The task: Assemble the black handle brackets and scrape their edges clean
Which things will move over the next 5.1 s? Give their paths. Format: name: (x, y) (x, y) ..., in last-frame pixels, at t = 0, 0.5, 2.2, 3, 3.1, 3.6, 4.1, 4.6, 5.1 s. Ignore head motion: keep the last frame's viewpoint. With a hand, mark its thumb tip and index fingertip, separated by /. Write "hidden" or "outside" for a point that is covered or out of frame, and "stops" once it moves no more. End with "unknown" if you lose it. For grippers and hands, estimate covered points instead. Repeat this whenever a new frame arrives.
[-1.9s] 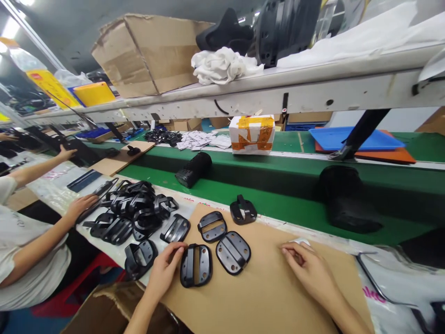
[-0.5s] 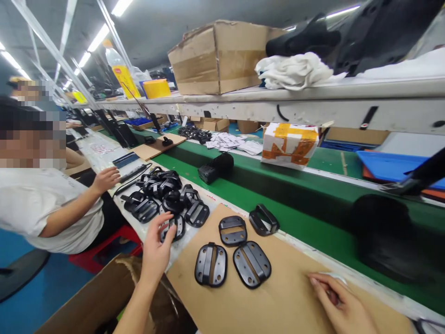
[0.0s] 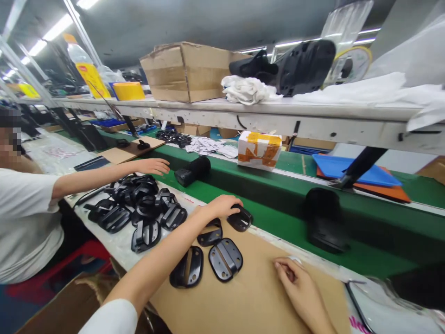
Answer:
black handle bracket: (240, 219) (263, 261) (276, 253) (266, 252) (266, 252) (268, 251) (269, 257) (283, 280) (283, 292)
black U-shaped strip: hidden hidden (297, 251) (281, 253) (279, 252) (276, 248) (273, 254) (291, 264) (288, 269)
left hand: (240, 210)/(243, 206) (269, 243)/(269, 244) (282, 242)/(283, 249) (277, 244)/(276, 244) (273, 243)/(272, 243) (272, 243)/(273, 241) (274, 240)/(274, 244) (286, 253)/(286, 267) (283, 248)/(284, 267)
right hand: (277, 263)/(274, 264) (282, 260)/(276, 264) (302, 274)/(299, 269) (293, 277)/(290, 274) (290, 276)/(286, 272) (284, 274)/(272, 260) (292, 273)/(283, 263) (305, 268)/(297, 254) (302, 271)/(291, 258)

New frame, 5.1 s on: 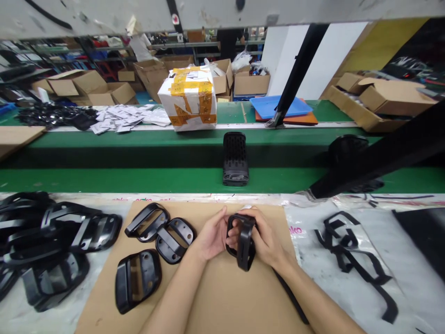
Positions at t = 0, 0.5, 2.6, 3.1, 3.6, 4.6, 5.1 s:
black handle bracket: (242, 239) (262, 247) (245, 225) (250, 226) (252, 224) (248, 221) (268, 239)
hammer with white-wrapped head: (285, 288) (285, 288) (303, 260) (273, 270) (280, 269) (296, 265) (295, 242)
black U-shaped strip: (238, 227) (247, 237) (234, 216) (238, 222) (239, 222) (234, 216) (245, 233)
left hand: (231, 209)/(236, 224) (242, 219)/(242, 235) (230, 218)/(225, 231) (233, 225)/(229, 227) (233, 226)/(231, 225) (230, 221)/(229, 225) (239, 259)/(230, 275)
right hand: (250, 223)/(239, 215) (262, 223)/(255, 231) (316, 284)/(310, 290) (284, 304)/(277, 280) unknown

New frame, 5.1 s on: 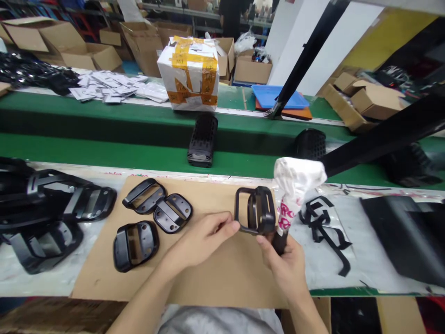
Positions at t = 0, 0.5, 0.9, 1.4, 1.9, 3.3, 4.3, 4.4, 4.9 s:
black handle bracket: (262, 211) (253, 222) (252, 219) (246, 214) (242, 203) stops
hammer with white-wrapped head: (286, 212) (282, 223) (279, 215) (274, 207) (256, 242) (259, 237) (250, 242) (251, 242) (270, 240)
black U-shaped strip: (242, 206) (232, 219) (235, 216) (236, 209) (232, 200) stops
left hand: (238, 224)/(228, 238) (235, 207)/(232, 205) (236, 200)/(230, 207) (231, 199)/(228, 205) (226, 201)/(222, 203) stops
right hand: (257, 235)/(262, 242) (250, 249)/(255, 258) (255, 234)/(254, 239) (261, 225)/(255, 218) (260, 268)/(259, 252) (263, 264)/(261, 254) (257, 265)/(257, 254) (256, 264)/(256, 254) (267, 267)/(269, 253)

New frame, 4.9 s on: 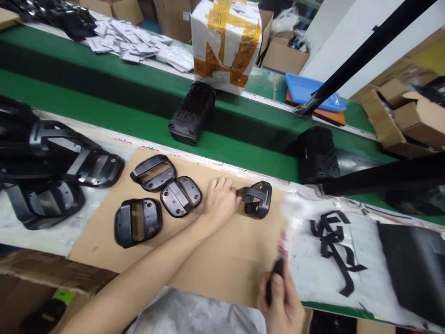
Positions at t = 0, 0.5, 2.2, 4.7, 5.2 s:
black handle bracket: (257, 199) (257, 200) (256, 256) hidden hidden
hammer with white-wrapped head: (282, 247) (286, 250) (269, 196) stops
black U-shaped strip: (245, 192) (246, 193) (225, 240) hidden hidden
left hand: (239, 196)/(233, 195) (239, 195)/(233, 195) (264, 205)/(251, 212) (29, 237)/(50, 234) unknown
right hand: (273, 273)/(273, 257) (277, 274)/(275, 259) (267, 236)/(263, 200) unknown

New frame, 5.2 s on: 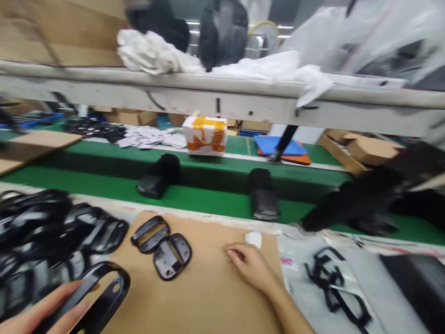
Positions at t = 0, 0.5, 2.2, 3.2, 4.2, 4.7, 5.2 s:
black handle bracket: hidden hidden (226, 237) (238, 263) (241, 263) (246, 255) (244, 260)
black U-shaped strip: hidden (336, 277) (227, 243) (241, 247) (239, 246) (243, 237) (241, 239)
right hand: (230, 250)/(225, 252) (325, 266)/(323, 264) (236, 257)/(230, 257) (245, 249)/(240, 237) (249, 247)/(244, 237) (255, 244)/(255, 232) (251, 242)/(251, 252)

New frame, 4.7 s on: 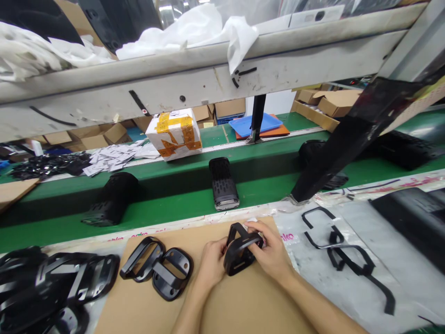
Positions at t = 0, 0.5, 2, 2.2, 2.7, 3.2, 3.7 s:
black handle bracket: (243, 250) (242, 255) (245, 274) (246, 276) (242, 266) (248, 269) (246, 262)
black U-shaped strip: (235, 233) (234, 235) (233, 252) (234, 253) (232, 245) (238, 250) (235, 243)
left hand: (235, 250)/(236, 257) (237, 252)/(237, 257) (234, 251)/(232, 261) (235, 252)/(231, 263) (234, 254)/(230, 261) (241, 253)/(235, 269) (236, 255)/(233, 266)
right hand: (247, 236)/(244, 225) (243, 235)/(246, 245) (237, 250)/(242, 257) (236, 252)/(240, 259) (242, 246)/(247, 254) (253, 253)/(249, 257) (250, 238)/(245, 242)

